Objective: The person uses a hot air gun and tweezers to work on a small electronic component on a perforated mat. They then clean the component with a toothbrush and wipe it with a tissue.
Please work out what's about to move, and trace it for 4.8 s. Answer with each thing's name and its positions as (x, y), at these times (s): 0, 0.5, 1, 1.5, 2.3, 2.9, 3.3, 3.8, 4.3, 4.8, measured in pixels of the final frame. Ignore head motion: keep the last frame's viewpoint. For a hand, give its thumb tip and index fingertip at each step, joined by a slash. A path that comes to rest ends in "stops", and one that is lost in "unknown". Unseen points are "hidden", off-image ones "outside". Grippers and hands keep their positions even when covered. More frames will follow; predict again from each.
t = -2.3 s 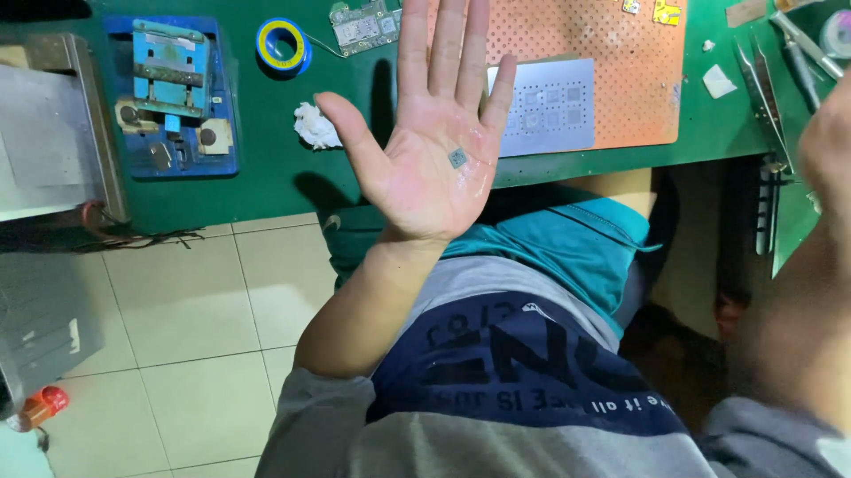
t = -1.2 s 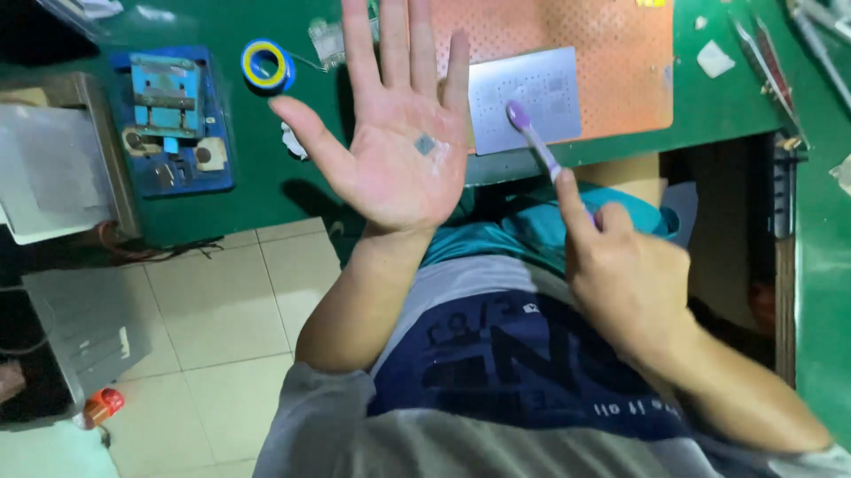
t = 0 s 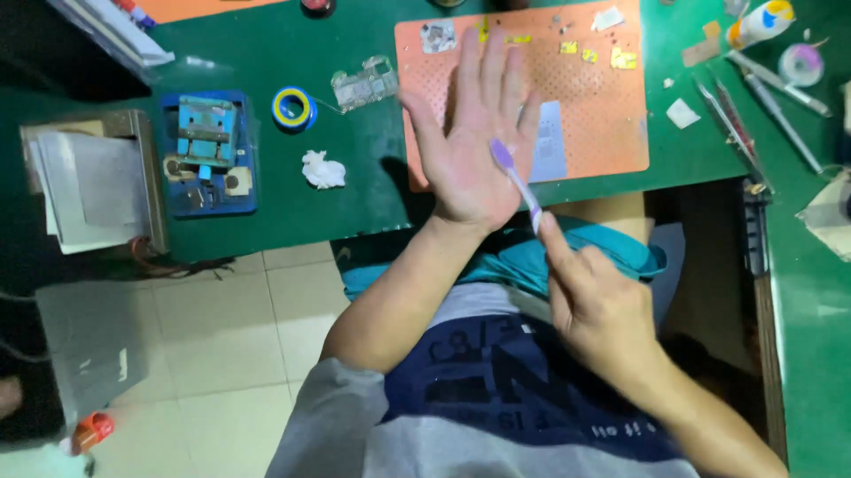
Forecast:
small square chip: hidden hidden (464, 151) (467, 191) (484, 213) (477, 223) (471, 230) (469, 229) (466, 228) (475, 222)
purple and white toothbrush: (535, 210) (516, 182) (512, 221) (549, 215) (562, 209) (565, 209) (564, 214) (546, 210) (546, 223) (555, 205)
left hand: (396, 78)/(476, 1) (374, 82)/outside (353, 90)/(437, 5) (349, 109)/(485, 50) (373, 130)/(513, 74) (374, 146)/(520, 91) (372, 148)/(513, 94) (365, 147)/(506, 94) (359, 145)/(497, 83) (367, 143)/(505, 84)
right hand: (555, 252)/(546, 206) (539, 257)/(528, 211) (538, 259)/(525, 215) (618, 230)/(575, 210) (642, 200)/(571, 208) (643, 212)/(568, 208) (650, 216)/(571, 208) (633, 216)/(559, 211) (623, 211)/(562, 213) (634, 196)/(558, 203)

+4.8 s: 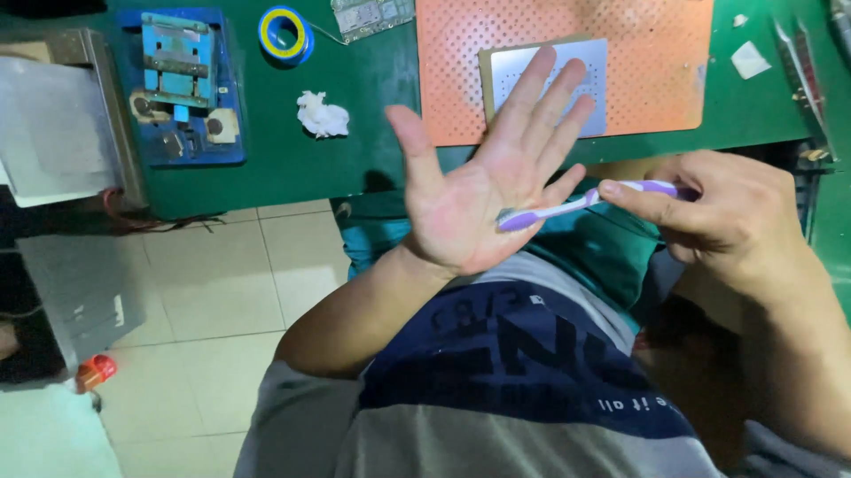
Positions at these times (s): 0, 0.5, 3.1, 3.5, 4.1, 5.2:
small square chip: (504, 214) hidden (564, 209) hidden hidden hidden
purple and white toothbrush: (592, 198) (569, 195) hidden outside stops
large white tissue: hidden hidden outside (555, 181) (537, 186) (530, 244)
left hand: (388, 116)/(553, 53) (385, 121)/(547, 59) (442, 92)/(612, 4) (429, 151)/(646, 57) (442, 113)/(614, 99) (541, 250)/(575, 165)
right hand: (679, 192)/(596, 196) (675, 192)/(588, 194) outside (537, 272)/(565, 275) (532, 258)/(527, 244) (549, 259)/(537, 253)

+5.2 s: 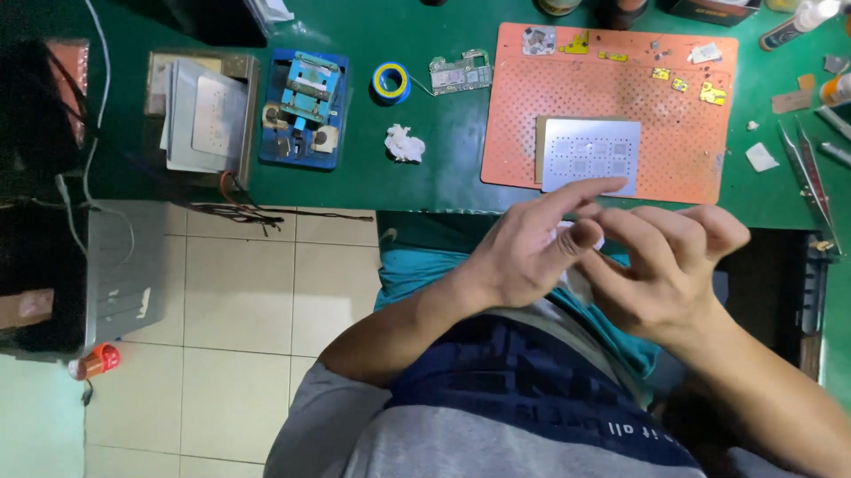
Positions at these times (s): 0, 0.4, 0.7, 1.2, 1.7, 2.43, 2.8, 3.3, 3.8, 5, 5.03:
large white tissue: (574, 239) (624, 258) (662, 224) (621, 218) (638, 191) (618, 180) (613, 184) (619, 185) (606, 188) (473, 87) (458, 72)
left hand: (587, 231)/(616, 189) (658, 253)/(663, 199) (674, 225)/(683, 185) (644, 196)/(643, 193) (640, 196)/(641, 156) (618, 179)/(600, 173) (617, 168)/(599, 166) (618, 187)/(592, 163) (612, 195)/(589, 158) (483, 116)/(446, 45) (474, 110)/(428, 34)
right hand: (589, 252)/(579, 248) (649, 243)/(644, 233) (685, 198)/(701, 193) (679, 225)/(688, 173) (690, 160)/(661, 156) (670, 170)/(644, 145) (646, 187)/(642, 165) (667, 178)/(663, 140) (656, 211)/(659, 192) (714, 186)/(696, 188) (716, 189)/(697, 189)

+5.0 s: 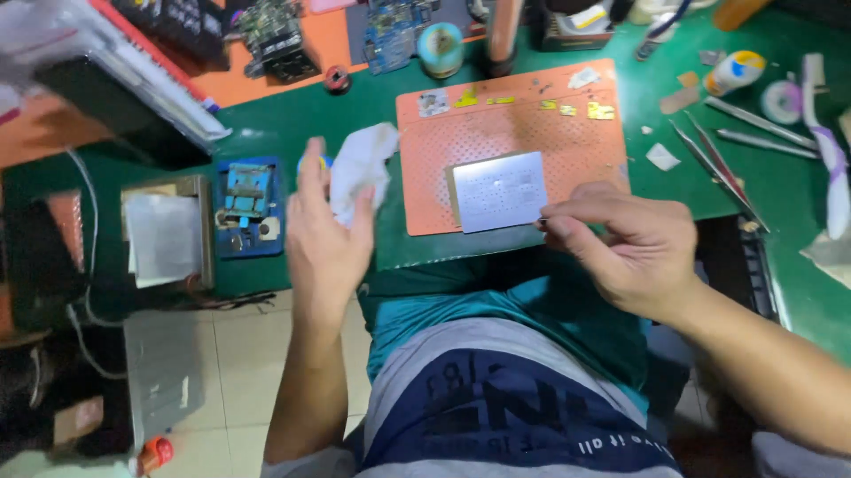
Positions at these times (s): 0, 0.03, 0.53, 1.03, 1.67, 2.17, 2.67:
small square chip: (543, 223) (544, 223) (528, 233) (512, 243) (574, 152) (595, 131) (638, 140)
large white tissue: (362, 167) (345, 158) stops
left hand: (373, 190)/(321, 144) (365, 187)/(303, 141) (518, 285)/(533, 253) (495, 244)/(511, 230) (547, 170)/(573, 126) (577, 121)/(595, 115) (624, 131)/(634, 132)
right hand: (558, 218)/(551, 220) (558, 221)/(550, 221) (596, 296)/(572, 269) (614, 287)/(622, 264) outside outside outside

